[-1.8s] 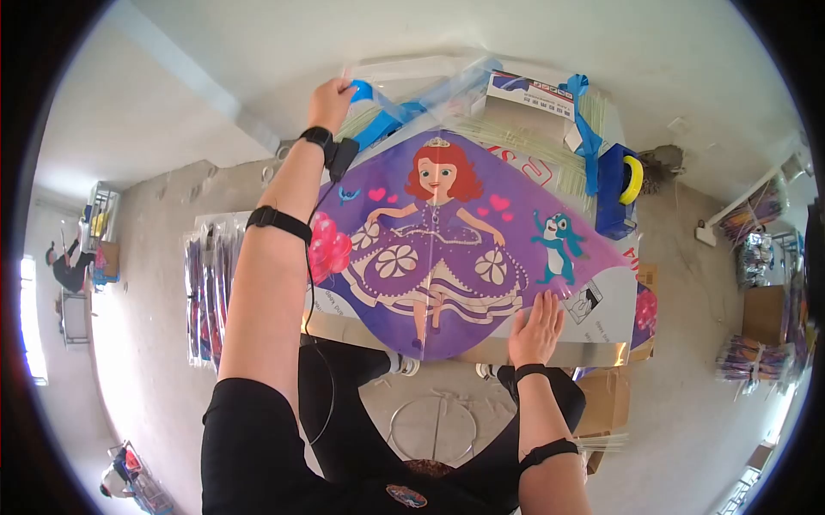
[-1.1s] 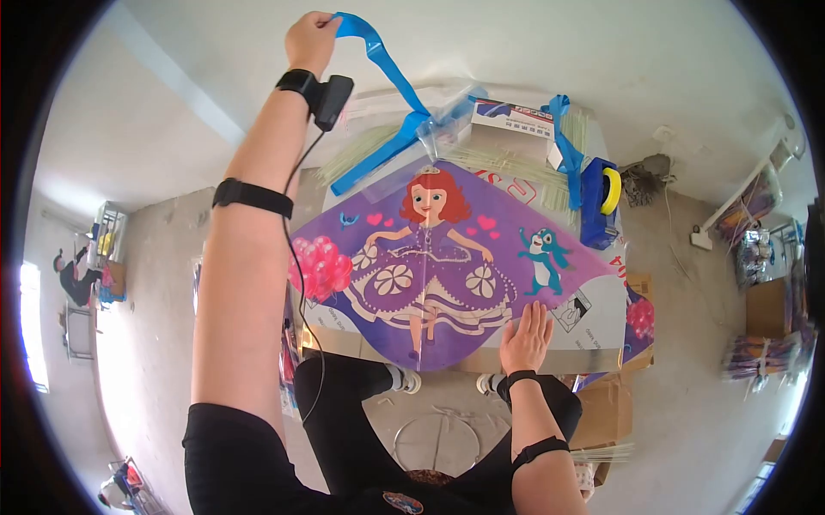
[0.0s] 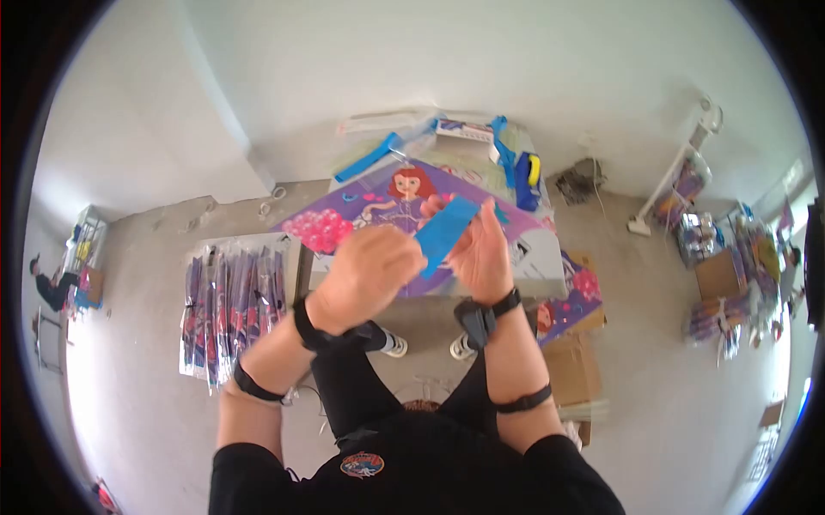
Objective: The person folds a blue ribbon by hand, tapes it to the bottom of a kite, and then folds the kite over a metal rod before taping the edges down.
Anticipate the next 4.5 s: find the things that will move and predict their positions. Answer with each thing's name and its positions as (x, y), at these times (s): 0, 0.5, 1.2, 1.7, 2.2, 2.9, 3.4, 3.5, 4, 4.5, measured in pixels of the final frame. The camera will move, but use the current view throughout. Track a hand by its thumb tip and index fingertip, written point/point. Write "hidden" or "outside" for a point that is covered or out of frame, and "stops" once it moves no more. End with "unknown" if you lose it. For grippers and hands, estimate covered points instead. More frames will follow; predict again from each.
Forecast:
blue ribbon kite tail: (445, 232) (464, 303) (429, 289) (429, 284) (426, 282) (441, 297) (437, 295) (434, 300) (433, 290) (439, 295)
left hand: (410, 270)/(414, 264) (414, 372)/(417, 361) (414, 268)/(426, 266) (430, 297)/(420, 286) (427, 298)/(426, 292) (394, 290)/(384, 245) (393, 297)/(410, 268) (393, 299)/(415, 277) (404, 298)/(416, 284) (430, 303)/(427, 305)
right hand: (489, 200)/(454, 198) (505, 241)/(496, 247) (431, 347)/(425, 340) (445, 293)/(451, 284) (447, 295)/(446, 285) (451, 308)/(448, 293) (443, 316)/(438, 298) (443, 314)/(439, 299) (442, 309)/(435, 292) (441, 307)/(440, 288)

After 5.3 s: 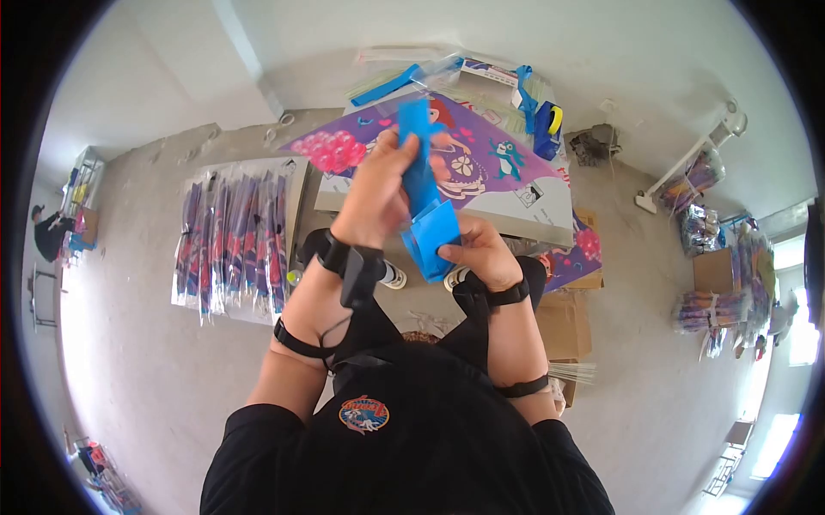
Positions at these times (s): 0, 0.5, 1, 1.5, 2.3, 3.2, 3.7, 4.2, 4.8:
blue ribbon kite tail: (433, 237) (478, 281) (486, 245) (479, 234) (434, 234) (443, 215) (424, 223) (403, 259) (428, 278)
blue ribbon strip: (415, 142) (361, 198) (442, 268) (389, 202) (405, 72) (390, 89) stops
left hand: (413, 135)/(425, 127) (300, 129)/(298, 117) (457, 220)/(454, 178) (372, 159)/(378, 149) (390, 52)/(390, 54) (405, 146)/(403, 142) (420, 212)/(428, 210) (401, 241)/(406, 233) (431, 260)/(437, 256)
right hand: (441, 251)/(429, 230) (489, 269)/(483, 258) (509, 214)/(499, 202) (486, 224)/(478, 218) (432, 239)/(426, 239) (443, 218)/(438, 216) (422, 234)/(417, 227) (413, 251)/(420, 253) (444, 273)/(445, 278)

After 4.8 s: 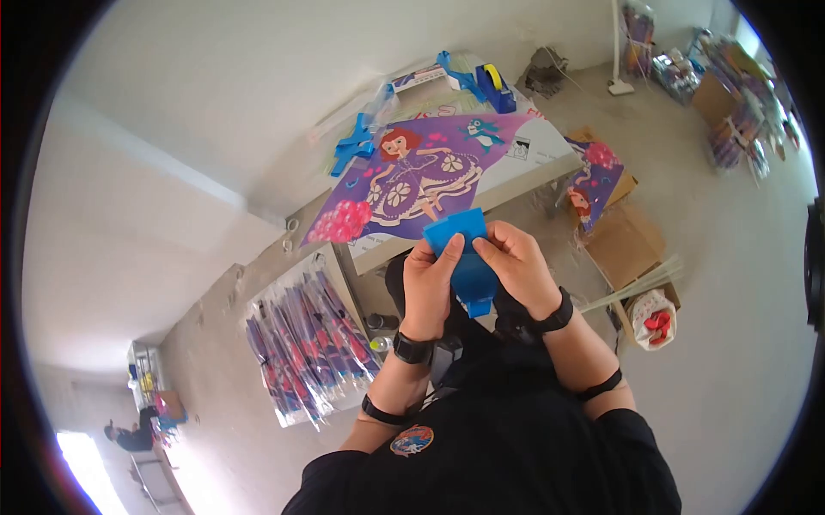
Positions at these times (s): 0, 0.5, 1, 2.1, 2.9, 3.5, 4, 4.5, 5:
blue ribbon kite tail: (464, 255) (498, 206) (478, 216) (401, 299) (420, 282) (388, 305) (392, 299) stops
left hand: (455, 238)/(459, 233) (480, 190)/(489, 192) (466, 205)/(469, 202) (378, 298)/(388, 286) (396, 272)/(402, 261) (361, 288)/(361, 283) (388, 279)/(385, 275) (389, 279)/(391, 277) (370, 288)/(393, 276)
right hand: (475, 244)/(478, 247) (500, 198)/(507, 205) (482, 208)/(489, 211) (401, 286)/(409, 278) (426, 268)/(416, 232) (442, 314)/(434, 314) (404, 295)/(398, 288) (405, 285)/(400, 281) (417, 297)/(411, 290)

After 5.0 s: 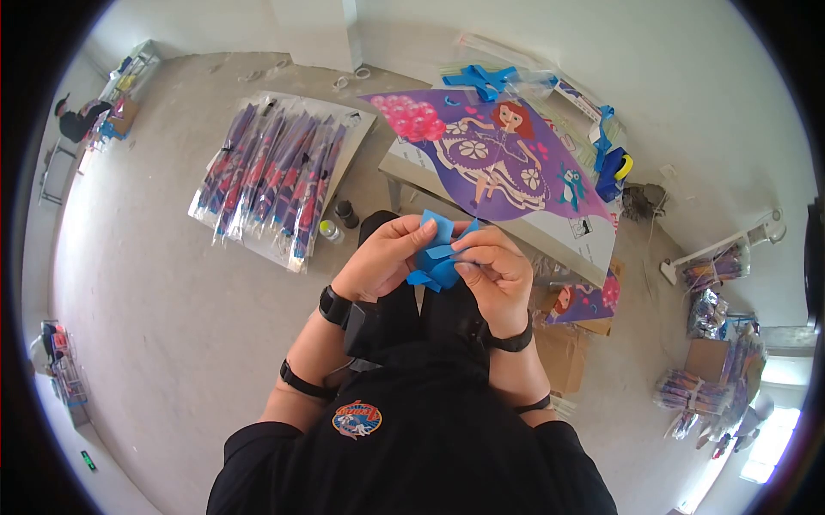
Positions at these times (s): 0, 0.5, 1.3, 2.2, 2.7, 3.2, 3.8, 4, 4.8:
blue ribbon kite tail: (437, 254) (439, 254) (463, 305) (441, 312) (436, 312) (439, 306) (446, 301) stops
left hand: (427, 217)/(451, 228) (344, 186)/(359, 184) (233, 318)/(224, 321) (461, 210)/(457, 206) (456, 203)/(450, 202) (467, 231)/(465, 228) (471, 197)/(472, 209) (487, 233)/(483, 231) (471, 237)/(469, 234)
right hand: (454, 268)/(459, 260) (520, 257)/(523, 246) (589, 217)/(587, 217) (500, 220)/(505, 220) (499, 218)/(503, 216) (485, 215)/(488, 212) (486, 216)/(494, 214) (487, 216)/(494, 215) (489, 229)/(489, 216)

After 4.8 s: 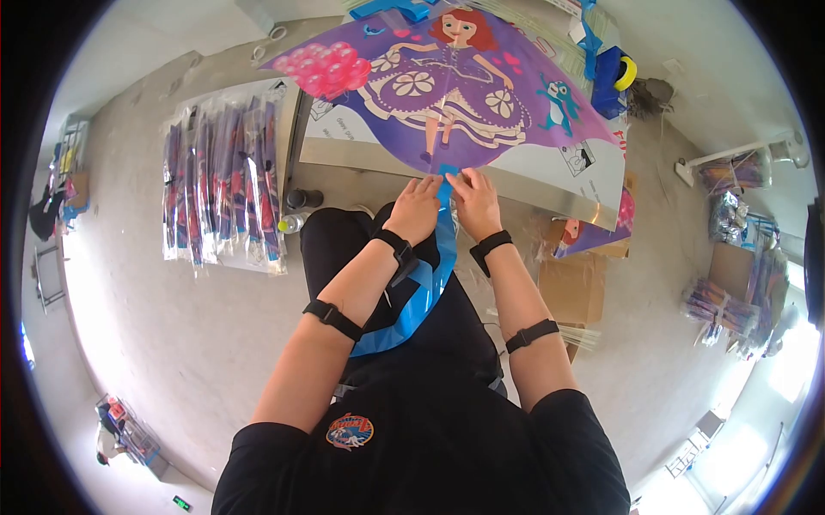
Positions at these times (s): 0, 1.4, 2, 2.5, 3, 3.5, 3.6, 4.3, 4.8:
blue ribbon kite tail: (425, 294) (427, 293) (427, 292) (427, 294) (431, 281) stops
right hand: (456, 193)/(450, 177) (457, 197)/(449, 180) (458, 197)/(449, 180) (470, 184)/(468, 167) (624, 109)/(625, 112) (621, 95)/(618, 101) (621, 97)/(620, 101) (610, 128)/(613, 133) (490, 145)/(487, 143)

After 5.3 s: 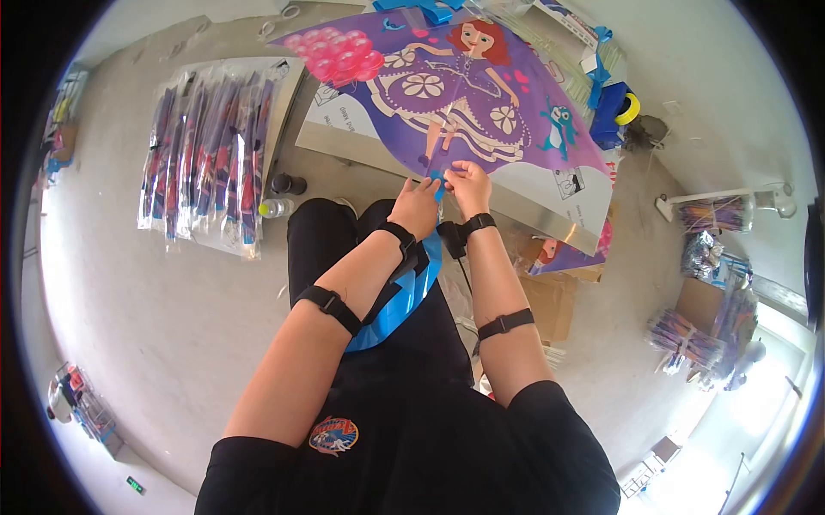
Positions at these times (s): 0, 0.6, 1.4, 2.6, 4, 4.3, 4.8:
left hand: (429, 213)/(429, 207) (429, 213)/(429, 207) (429, 210)/(429, 205) (413, 179)/(403, 187) (398, 191)/(410, 175) stops
right hand: (446, 170)/(452, 163) (443, 171)/(454, 169) (439, 166)/(446, 173) (448, 169)/(460, 173) (437, 187)/(421, 172) stops

